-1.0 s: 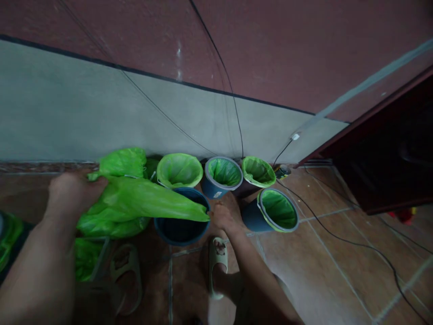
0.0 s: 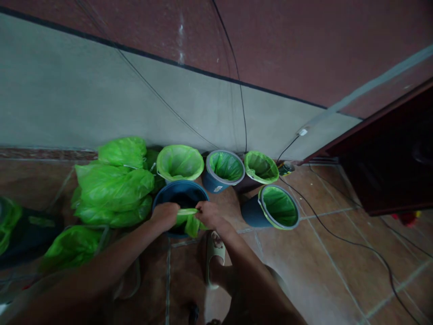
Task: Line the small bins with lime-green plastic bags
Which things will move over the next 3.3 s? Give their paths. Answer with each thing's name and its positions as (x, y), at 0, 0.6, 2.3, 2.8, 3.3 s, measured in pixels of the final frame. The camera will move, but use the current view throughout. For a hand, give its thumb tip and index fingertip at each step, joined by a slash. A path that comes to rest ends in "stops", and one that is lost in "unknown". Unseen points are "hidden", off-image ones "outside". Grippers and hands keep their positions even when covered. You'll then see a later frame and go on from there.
lime-green plastic bag: (189, 219) (188, 205) (184, 215) (183, 197) (179, 216)
left hand: (176, 215)/(178, 216) (187, 198)/(170, 194) (186, 212)/(181, 218) (151, 187)/(149, 185) (144, 205)/(144, 205)
right hand: (197, 217)/(195, 214) (195, 202)/(198, 202) (200, 199)/(197, 199) (226, 187)/(222, 184) (219, 210)/(219, 207)

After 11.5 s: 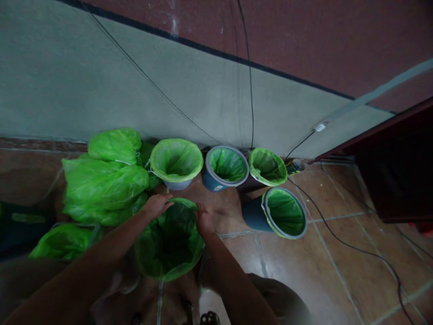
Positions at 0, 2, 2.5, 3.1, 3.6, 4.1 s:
lime-green plastic bag: (170, 240) (168, 235) (169, 234) (169, 235) (171, 225) (172, 225)
dark blue round bin: (170, 242) (168, 236) (169, 237) (169, 237) (171, 228) (172, 228)
left hand: (172, 204)/(174, 199) (175, 194)/(178, 195) (171, 197)/(174, 199) (171, 200)/(178, 189) (176, 187)/(177, 183) (172, 194)/(175, 184)
right hand: (197, 213)/(196, 207) (191, 194)/(187, 196) (197, 196)/(193, 196) (194, 204)/(193, 202) (206, 199)/(207, 194) (196, 200)/(198, 197)

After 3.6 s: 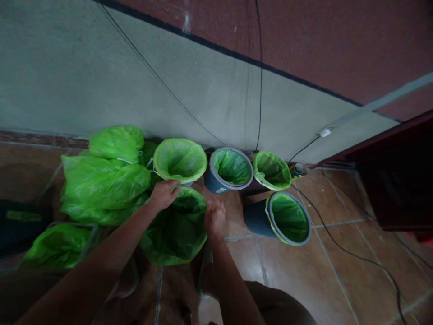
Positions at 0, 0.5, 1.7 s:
left hand: (180, 188)/(181, 184) (175, 195)/(178, 185) (174, 199)/(172, 187)
right hand: (211, 202)/(211, 197) (200, 202)/(201, 199) (197, 201)/(204, 193)

